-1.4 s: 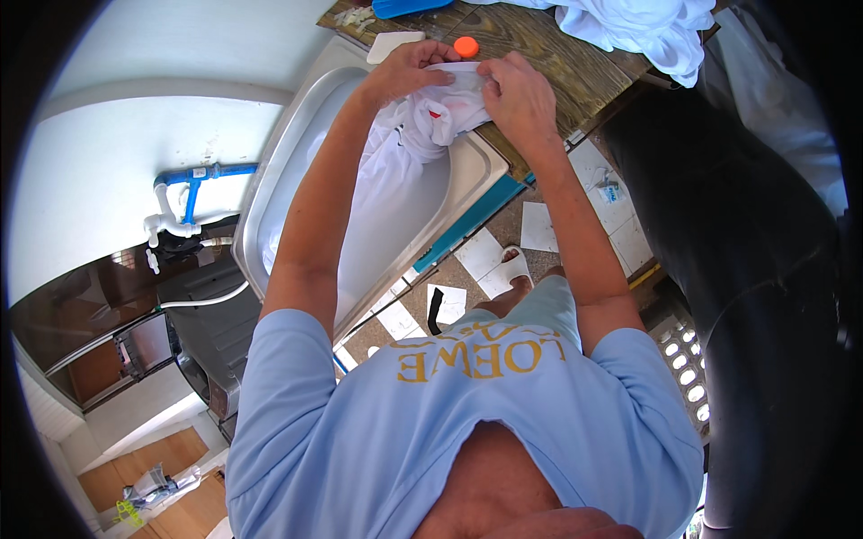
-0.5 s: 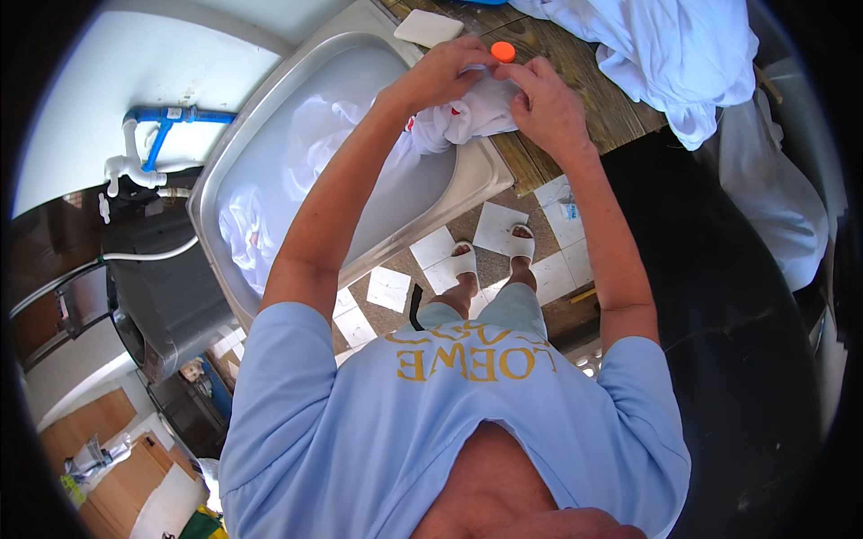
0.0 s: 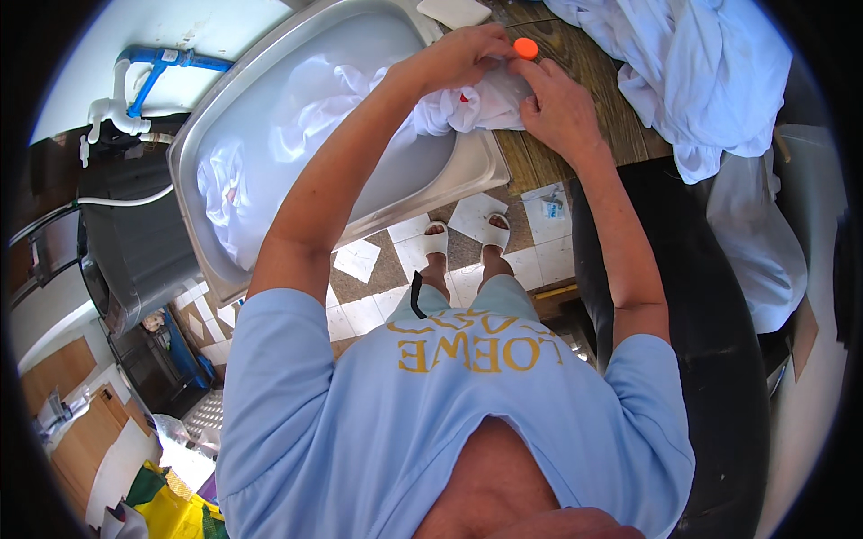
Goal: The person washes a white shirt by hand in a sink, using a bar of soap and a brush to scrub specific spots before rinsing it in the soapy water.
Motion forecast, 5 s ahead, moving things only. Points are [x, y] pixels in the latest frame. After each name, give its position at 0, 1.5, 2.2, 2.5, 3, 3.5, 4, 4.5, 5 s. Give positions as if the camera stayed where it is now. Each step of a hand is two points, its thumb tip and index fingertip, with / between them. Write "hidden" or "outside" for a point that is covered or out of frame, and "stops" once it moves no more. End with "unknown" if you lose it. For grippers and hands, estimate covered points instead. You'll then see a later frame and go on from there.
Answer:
white shirt with printed graphic: [431, 110] [427, 96] [303, 123] [325, 111] [375, 104] [320, 107] [326, 110] [336, 116] [333, 102]
left hand: [492, 63]/[517, 60] [438, 43]/[452, 36] [253, 106]/[260, 99] [286, 83]/[293, 80] [350, 95]/[343, 88] [349, 58]/[349, 61] [383, 71]/[380, 58] [326, 44]/[327, 58] [287, 59]/[296, 91]
right hand: [531, 98]/[523, 78] [513, 51]/[494, 17] [305, 82]/[302, 77] [313, 58]/[316, 60] [377, 75]/[383, 68] [340, 44]/[329, 64] [366, 39]/[345, 59] [347, 45]/[329, 60] [350, 30]/[340, 53]

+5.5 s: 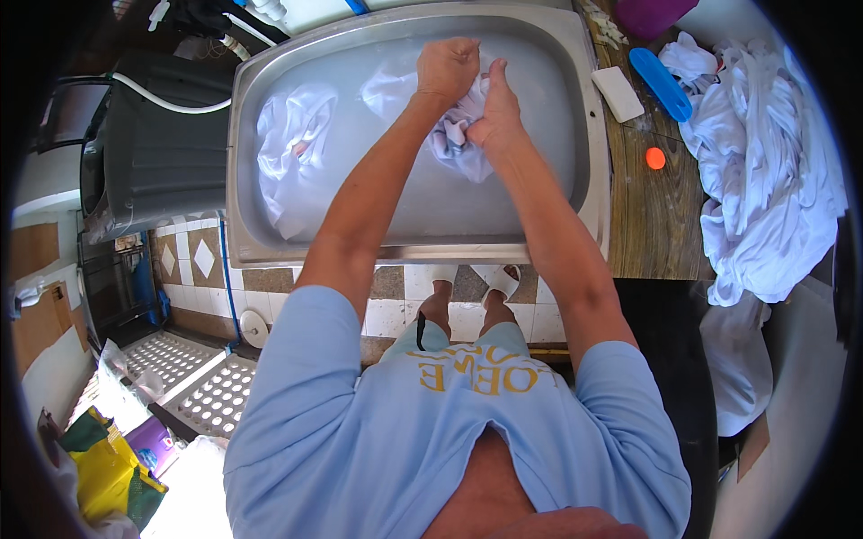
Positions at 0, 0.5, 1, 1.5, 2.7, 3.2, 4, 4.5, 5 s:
white shirt with printed graphic: [456, 124] [466, 109] [472, 115] [465, 111] [438, 103] [425, 100] [426, 113] [434, 118] [451, 119]
left hand: [478, 48]/[475, 54] [460, 22]/[452, 57] [470, 89]/[452, 81] [454, 74]/[455, 78] [403, 42]/[404, 46] [392, 85]/[389, 88] [398, 81]/[392, 83] stops
right hand: [509, 59]/[472, 65] [528, 45]/[499, 57] [493, 84]/[505, 75] [481, 78]/[484, 72] [457, 49]/[462, 35] [445, 118]/[444, 109] [455, 145]/[458, 108] [457, 109]/[458, 110] [501, 108]/[492, 108]

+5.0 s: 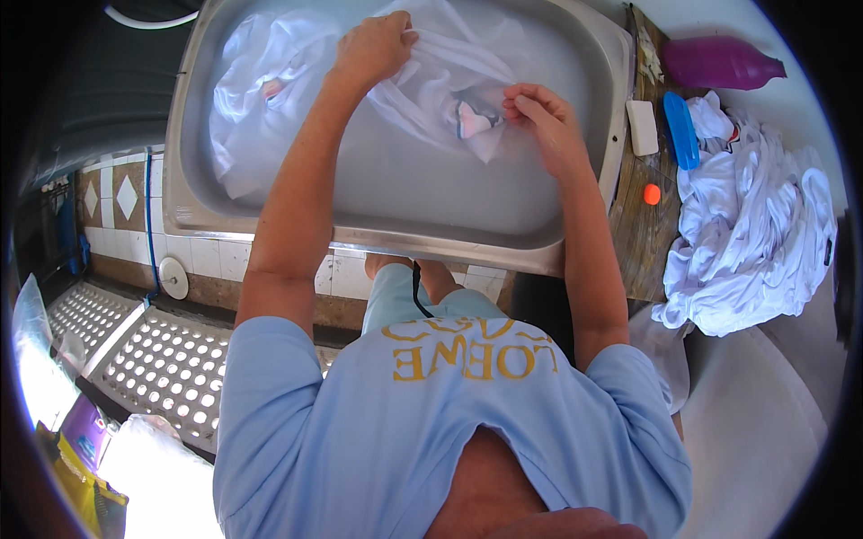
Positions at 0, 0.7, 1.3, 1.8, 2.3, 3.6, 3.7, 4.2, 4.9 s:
white shirt with printed graphic: [452, 89] [451, 95] [453, 83] [452, 87] [453, 82] [448, 86] [442, 91] [442, 73] [480, 61]
left hand: [410, 35]/[401, 32] [409, 37]/[394, 35] [409, 36]/[398, 33] [438, 21]/[435, 32] [443, 11]/[446, 23] [527, 73]/[517, 73] [508, 22]/[498, 24] [511, 25]/[502, 24] [500, 125]/[509, 105]
right hand: [519, 97]/[508, 93] [505, 146]/[505, 137] [668, 68]/[666, 58] [531, 16]/[520, 8] [517, 32]/[505, 38] [515, 38]/[494, 29] [503, 27]/[478, 22] [521, 42]/[494, 36] [536, 50]/[523, 47]

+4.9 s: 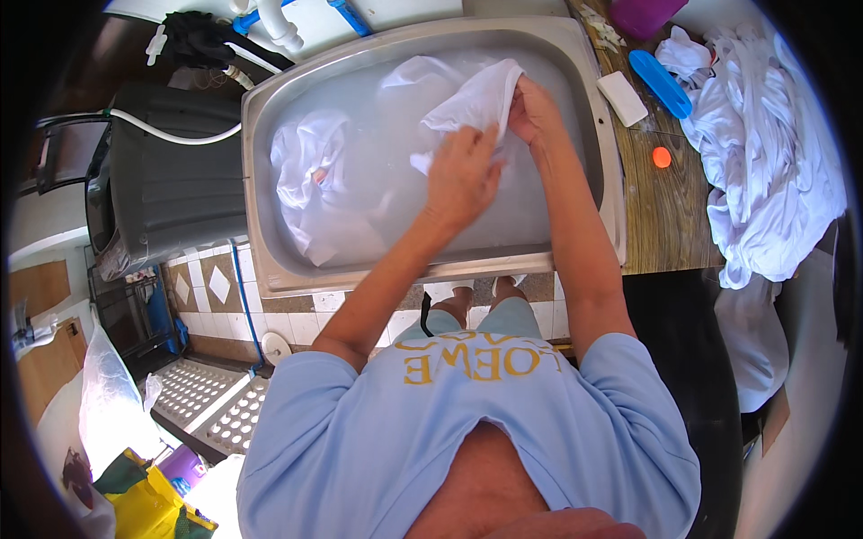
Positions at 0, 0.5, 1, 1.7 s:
white shirt with printed graphic: [465, 105] [463, 124] [458, 122] [454, 142]
left hand: [497, 152]/[495, 133] [439, 96]/[449, 109] [425, 92]/[416, 86] [449, 80]/[472, 93]
right hand: [509, 74]/[500, 77] [502, 74]/[481, 57] [481, 82]/[478, 52] [465, 99]/[456, 46]

